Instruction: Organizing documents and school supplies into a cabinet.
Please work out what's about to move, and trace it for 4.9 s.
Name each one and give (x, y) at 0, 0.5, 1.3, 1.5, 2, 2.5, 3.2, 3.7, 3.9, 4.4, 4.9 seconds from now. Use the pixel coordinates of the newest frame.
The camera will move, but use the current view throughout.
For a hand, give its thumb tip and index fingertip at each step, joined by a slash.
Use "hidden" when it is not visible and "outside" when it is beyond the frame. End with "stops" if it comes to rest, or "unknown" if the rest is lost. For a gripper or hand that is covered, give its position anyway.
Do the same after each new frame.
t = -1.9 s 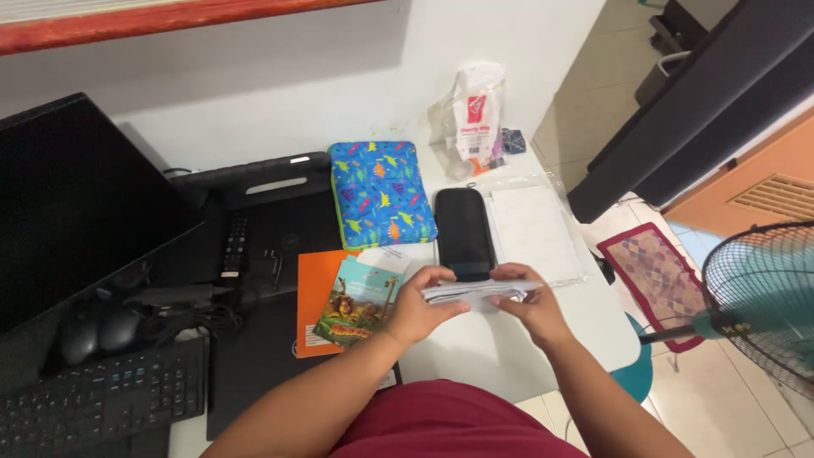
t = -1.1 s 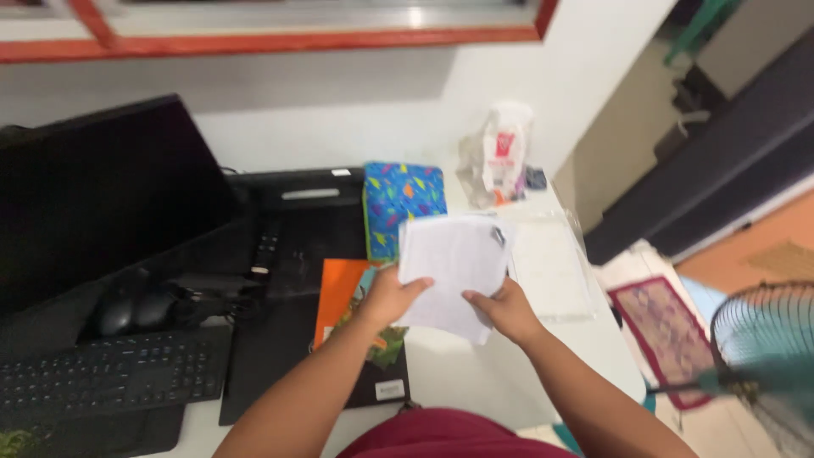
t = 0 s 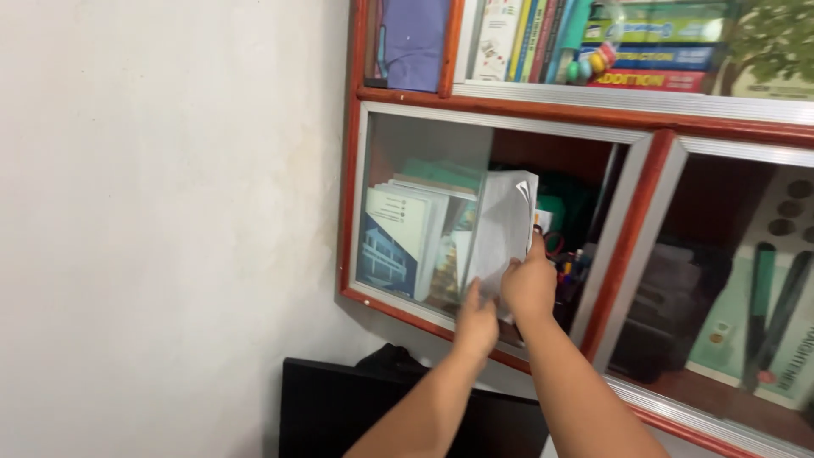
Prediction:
stack of white papers: (501, 242) (471, 223) (471, 222) (454, 228) (434, 224) (446, 232) (440, 246) (435, 239) (435, 239) hidden hidden
left hand: (495, 293)/(478, 276) (473, 259)/(449, 259) (482, 253)/(437, 260) (473, 254)/(434, 258) (467, 253)/(454, 258) (504, 282)/(475, 262) (402, 260)/(387, 245) (415, 274)/(402, 261) (448, 297)/(436, 282) outside outside
right hand: (517, 261)/(534, 227) (504, 248)/(516, 227) (484, 251)/(511, 235) (482, 254)/(497, 231) (447, 257)/(454, 260) (470, 247)/(477, 250) (453, 267)/(456, 267) (456, 291)/(451, 277) (478, 278)/(471, 274) outside outside

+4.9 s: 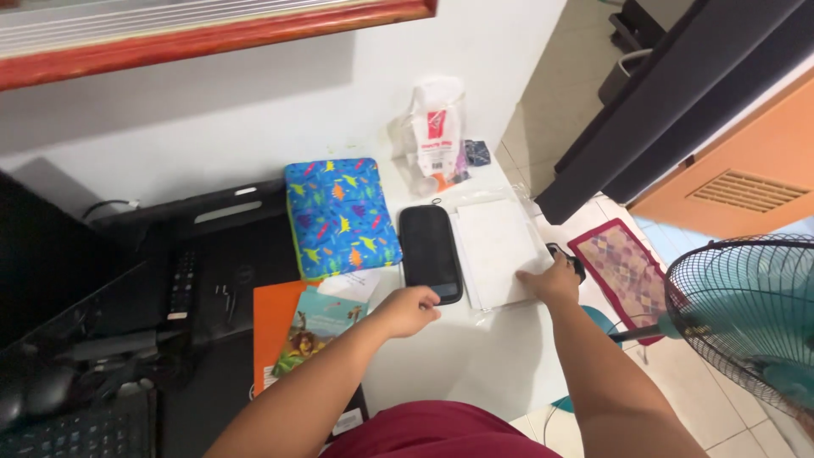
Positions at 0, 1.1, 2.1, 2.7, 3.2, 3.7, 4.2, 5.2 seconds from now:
clear plastic sleeve: (499, 248) (508, 313) (486, 323) (496, 383) stops
white and blue Recognition Day booklet: hidden hidden (410, 306) (402, 295) (446, 282) (422, 298) (431, 297) (446, 279)
blue cartoon booklet with clouds: hidden (446, 283) (380, 256) (357, 243) (396, 291) (385, 312) (383, 298) (381, 273)
left hand: (438, 314)/(435, 301) (442, 278)/(449, 289) (395, 287)/(396, 281) (359, 268)/(374, 269) (371, 271)/(386, 270) (395, 282)/(403, 277) (404, 275)/(407, 271) (360, 265)/(366, 262)
right hand: (518, 276)/(561, 253) (525, 341)/(517, 320) (509, 318)/(509, 313) (430, 291)/(440, 285) (440, 293)/(449, 284) (445, 286)/(472, 264) (452, 299)/(452, 291) (485, 280)/(482, 278)

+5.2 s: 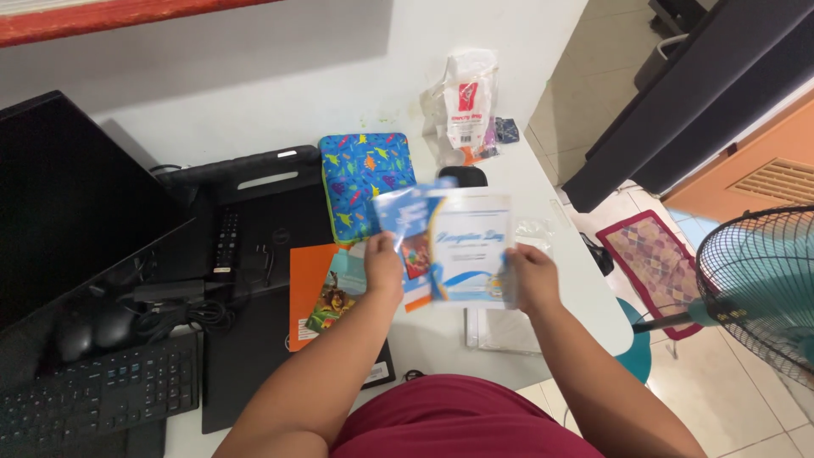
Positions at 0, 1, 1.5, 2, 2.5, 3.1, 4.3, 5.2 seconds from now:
clear plastic sleeve: (506, 318) (506, 318) (506, 318) (515, 284) (511, 300) (484, 303) (430, 348) (430, 348)
white and blue Recognition Day booklet: (471, 249) (473, 246) (464, 201) (466, 188) (450, 243) (485, 300) (484, 327) (484, 327)
blue cartoon booklet with clouds: (407, 244) (472, 245) (484, 215) hidden hidden hidden hidden hidden
Madagascar picture cards: (336, 296) (336, 296) (336, 296) (336, 296) (336, 296) (336, 296) (360, 320) (334, 297)
card with plain white back: hidden hidden hidden hidden hidden hidden (380, 292) (441, 247)
left hand: (387, 235)/(392, 233) (461, 254)/(455, 235) (426, 213)/(421, 206) (429, 204)/(423, 185) (420, 241)/(420, 223) (440, 270)/(441, 256) (361, 317)/(344, 281) (326, 287)/(320, 277)
right hand: (510, 250)/(507, 249) (481, 263)/(499, 234) (521, 243)/(530, 207) (487, 267)/(485, 261) (482, 264)/(498, 265) (474, 251)/(486, 253) (405, 279)/(409, 278) (474, 227)/(475, 227)

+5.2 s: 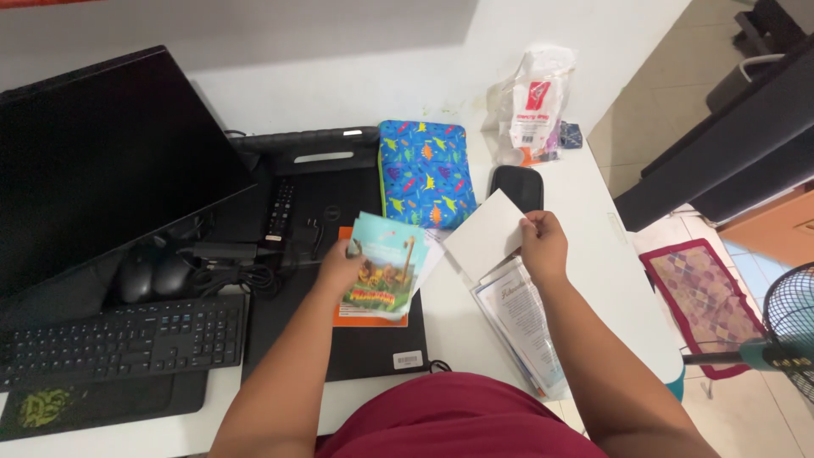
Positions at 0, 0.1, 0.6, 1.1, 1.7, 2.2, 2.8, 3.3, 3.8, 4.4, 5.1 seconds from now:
clear plastic sleeve: (521, 324) (521, 324) (542, 310) (553, 294) (572, 270) (584, 234) (539, 224) (544, 229) (511, 241) (491, 239) outside
white and blue Recognition Day booklet: (523, 324) (523, 324) (523, 324) (523, 324) (523, 324) hidden hidden hidden hidden (490, 225) outside
Madagascar picture cards: (382, 267) (386, 254) (443, 238) (494, 199) (524, 249) (578, 248) (547, 236) (549, 245) (525, 249) (500, 254) outside
left hand: (365, 259)/(360, 248) (367, 244)/(364, 236) (417, 236)/(415, 224) (464, 227)/(462, 212) (482, 267)/(480, 247) (503, 233)/(497, 229) (480, 218)/(470, 213) (476, 213)/(452, 209) (461, 216)/(454, 206) (464, 224)/(462, 216) outside
right hand: (523, 219)/(523, 220) (521, 222)/(520, 222) (496, 237)/(494, 218) (500, 264)/(495, 258) (494, 244)/(497, 236) (521, 212)/(525, 206) (539, 239)/(555, 225) (554, 207)/(599, 212) (528, 217)/(537, 214) (532, 205)/(522, 198) (25, 6)/outside

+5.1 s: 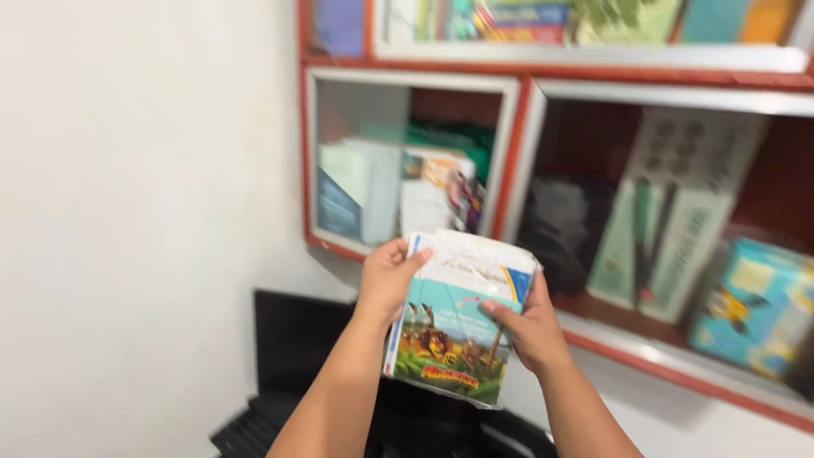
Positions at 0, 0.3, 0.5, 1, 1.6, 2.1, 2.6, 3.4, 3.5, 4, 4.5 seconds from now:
clear plastic sleeve: (458, 318) (454, 223) (463, 194) (431, 172) (403, 174) (404, 184) (396, 191) hidden hidden hidden hidden
white and blue Recognition Day booklet: (468, 274) (455, 173) (454, 144) (414, 131) (384, 132) hidden hidden hidden hidden hidden hidden
Madagascar picture cards: (452, 340) (441, 241) (448, 208) (418, 179) (390, 171) (396, 183) hidden hidden hidden hidden hidden
left hand: (427, 254)/(427, 247) (410, 185)/(409, 183) (430, 196)/(423, 182) (413, 187)/(403, 182) (391, 174)/(372, 175) (409, 188)/(385, 182) (400, 229)/(407, 225) (515, 432)/(519, 426) outside outside outside
right hand: (486, 301)/(508, 260) (470, 200)/(496, 167) (467, 167)/(491, 136) (433, 148)/(446, 118) (416, 158)/(429, 129) (409, 181)/(424, 169) (392, 197)/(393, 176) outside outside outside outside

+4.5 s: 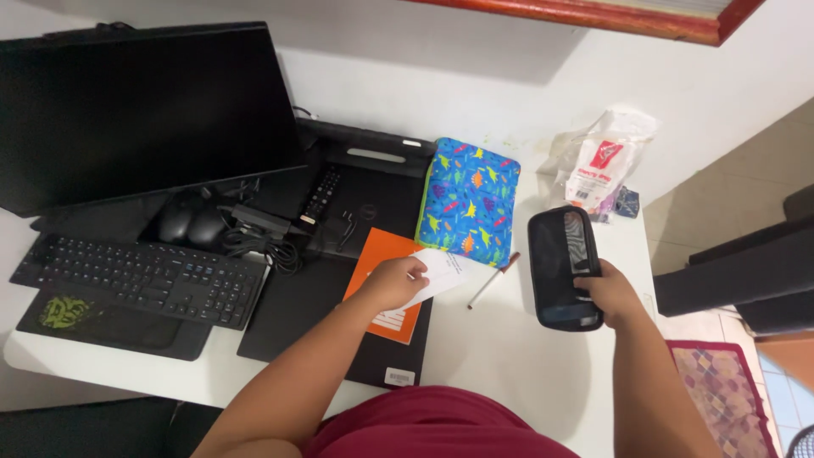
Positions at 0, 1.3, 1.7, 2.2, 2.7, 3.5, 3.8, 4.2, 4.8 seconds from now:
white printed paper slip: (439, 275) (426, 256) (430, 264) (420, 266) (399, 268) stops
black pencil case: (565, 268) (325, 292) stops
blue dinosaur zip pouch: (469, 202) (486, 172) (475, 169) (474, 193) (465, 183) (449, 201) (457, 218) (483, 229) (510, 225)
left hand: (425, 283)/(422, 270) (361, 247)/(356, 236) (434, 247)/(419, 215) (403, 285)/(393, 257) (381, 289)/(363, 275) (420, 256)/(413, 257) (426, 273)/(419, 276) (475, 266)/(474, 237) (509, 243)/(473, 198)
right hand: (576, 283)/(577, 267) (437, 204)/(433, 206) (461, 173)/(463, 176) (475, 195)/(478, 196) (435, 212)/(440, 211) (417, 221)/(424, 221) (475, 144)/(480, 147) (502, 207)/(509, 176) (558, 216)/(560, 190)

